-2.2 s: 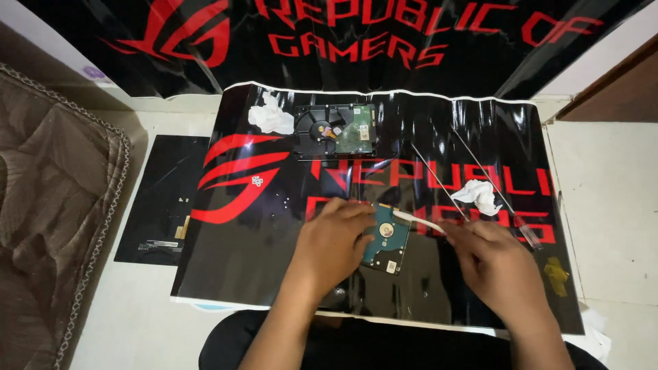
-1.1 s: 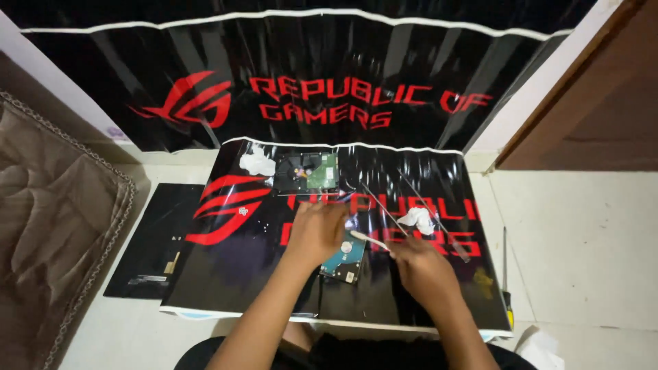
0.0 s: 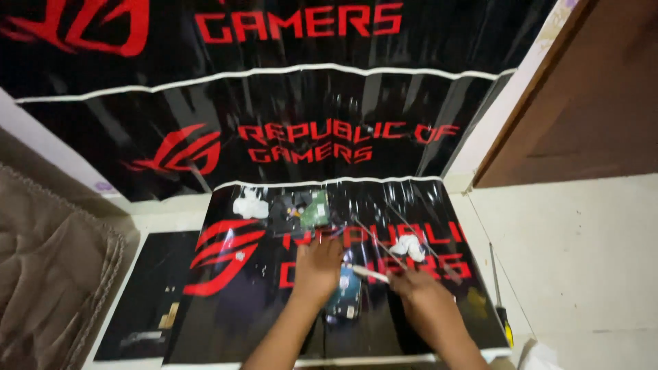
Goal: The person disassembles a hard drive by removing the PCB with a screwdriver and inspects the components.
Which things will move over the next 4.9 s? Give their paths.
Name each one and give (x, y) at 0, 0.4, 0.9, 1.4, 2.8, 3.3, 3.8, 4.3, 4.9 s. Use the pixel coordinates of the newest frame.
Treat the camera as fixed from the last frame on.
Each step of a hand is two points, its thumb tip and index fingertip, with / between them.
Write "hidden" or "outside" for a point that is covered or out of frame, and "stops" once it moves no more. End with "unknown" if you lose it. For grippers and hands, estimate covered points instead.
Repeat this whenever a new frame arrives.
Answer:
white and pink toothbrush: (377, 275) (372, 278) (375, 268) (374, 286) (379, 286) (376, 287) (365, 293) (371, 288) (368, 286)
left hand: (341, 253)/(339, 243) (337, 260)/(340, 242) (344, 267)/(339, 258) (342, 301)/(337, 271) (340, 300)/(331, 267) (337, 297)/(330, 273) (338, 299)/(338, 263) (336, 299)/(337, 265) (339, 303)/(331, 285)
right hand: (400, 290)/(389, 277) (397, 294)/(384, 280) (398, 285)/(387, 270) (392, 298)/(386, 290) (401, 309)/(390, 286) (409, 321)/(386, 286) (399, 323)/(382, 293) (402, 321)/(383, 292) (400, 319)/(381, 288)

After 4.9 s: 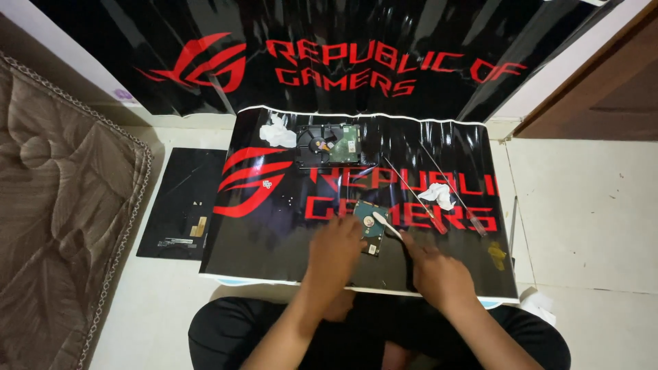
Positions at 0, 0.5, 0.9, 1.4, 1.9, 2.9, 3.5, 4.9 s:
white and pink toothbrush: (394, 231) (381, 221) (383, 220) (384, 217) (385, 212) (393, 206) (392, 209) (398, 225)
left hand: (364, 245)/(358, 228) (386, 283)/(358, 237) (387, 283)/(359, 237) (390, 280)/(364, 229) stops
right hand: (422, 265)/(406, 234) (406, 251)/(392, 226) (406, 249)/(393, 224) (408, 242)/(392, 222) (411, 224)/(394, 214) (423, 218)/(402, 207) (422, 217)/(402, 209) (430, 248)/(411, 234)

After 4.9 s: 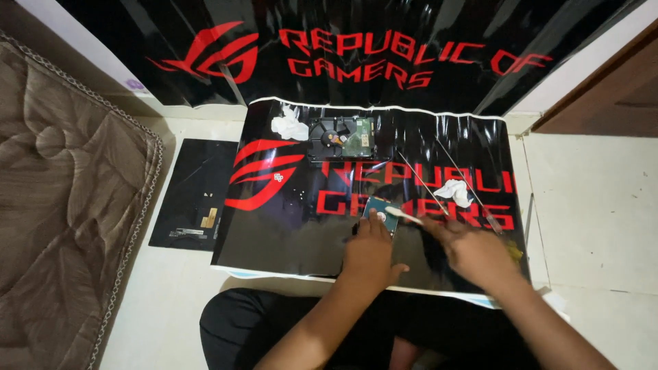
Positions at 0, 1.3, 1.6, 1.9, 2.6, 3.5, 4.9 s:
white and pink toothbrush: (411, 218) (404, 232) (403, 229) (405, 229) (402, 218) (389, 214) (381, 221)
left hand: (403, 268)/(377, 221) (379, 253)/(378, 221) (380, 254)/(378, 222) (376, 248)/(379, 219) (377, 245)/(376, 219) (381, 252)/(380, 229) (401, 265)/(379, 230)
right hand: (444, 242)/(424, 227) (438, 264)/(419, 239) (434, 258)/(415, 234) (435, 261)/(420, 232) (428, 250)/(409, 227) (416, 239)/(402, 215) (407, 247)/(394, 220)

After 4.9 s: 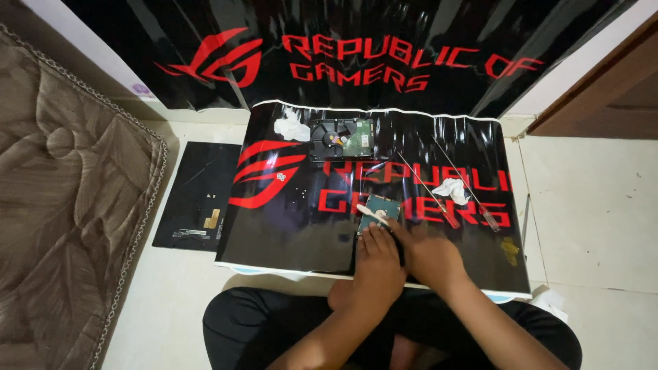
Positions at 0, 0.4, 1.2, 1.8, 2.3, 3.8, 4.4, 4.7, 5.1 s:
small hard drive with teal circuit board: (379, 218) (379, 218) (385, 214) (423, 280) (431, 275) (426, 239) (397, 226) (399, 230) (387, 225)
white and pink toothbrush: (381, 220) (396, 217) (448, 235) (457, 246) (469, 245) (456, 212) (437, 212) (429, 211) (429, 209)
left hand: (402, 264)/(380, 229) (403, 264)/(381, 227) (399, 229)/(372, 202) (402, 259)/(407, 247) (374, 237)/(360, 209) (385, 256)/(382, 239) (377, 235)/(376, 212) (381, 237)/(376, 218) (369, 228)/(362, 226)
right hand: (407, 245)/(394, 219) (418, 247)/(407, 222) (436, 257)/(425, 247) (441, 272)/(434, 271) (450, 270)/(444, 271) (443, 233)/(438, 235) (423, 234)/(417, 225) (416, 232)/(412, 222) (410, 235)/(414, 224)

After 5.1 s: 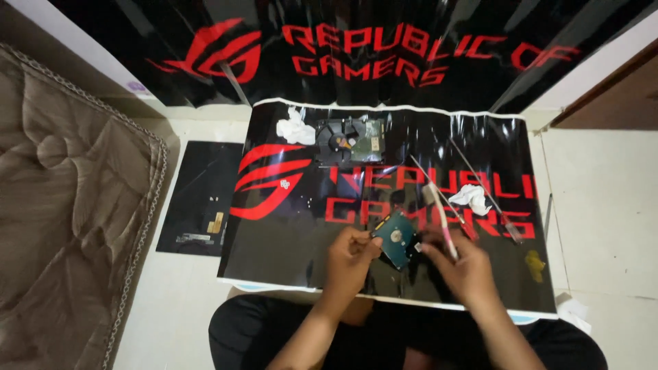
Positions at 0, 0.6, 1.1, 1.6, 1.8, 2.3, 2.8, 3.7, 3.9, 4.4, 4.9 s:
small hard drive with teal circuit board: (397, 238) (395, 227) (391, 224) stops
white and pink toothbrush: (443, 222) (427, 229) (423, 247) (421, 247) (421, 245) (421, 247) (421, 247) (410, 219) (407, 220) (404, 221) (395, 228)
left hand: (378, 242)/(371, 239) (381, 238)/(372, 237) (370, 225)/(357, 226) (372, 245)/(374, 238) (399, 268)/(386, 237) (393, 270)/(387, 239) (386, 264)/(385, 240) (392, 264)/(387, 236) (390, 264)/(387, 233) (389, 263)/(391, 235) (389, 263)/(393, 234)
right hand: (422, 250)/(426, 237) (428, 263)/(427, 239) (445, 282)/(434, 250) (442, 282)/(431, 250) (445, 283)/(434, 249) (443, 281)/(433, 253) (444, 278)/(432, 248) (427, 248)/(420, 230) (427, 244)/(421, 232) (426, 248)/(418, 233) (428, 251)/(414, 234)

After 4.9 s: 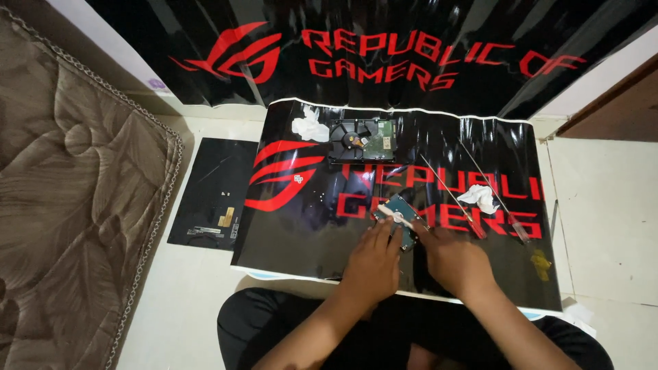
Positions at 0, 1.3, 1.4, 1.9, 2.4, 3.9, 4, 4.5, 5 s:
white and pink toothbrush: (403, 222) (407, 205) (403, 209) (409, 206) (414, 209) (400, 220) (401, 217) (426, 193) (411, 205)
right hand: (434, 244)/(421, 229) (434, 224)/(421, 214) (431, 226)/(419, 217) (432, 227)/(427, 222) (438, 239)/(429, 219) (424, 254)/(416, 222) (423, 246)/(416, 217) (430, 226)/(436, 209) (406, 250)/(421, 215)

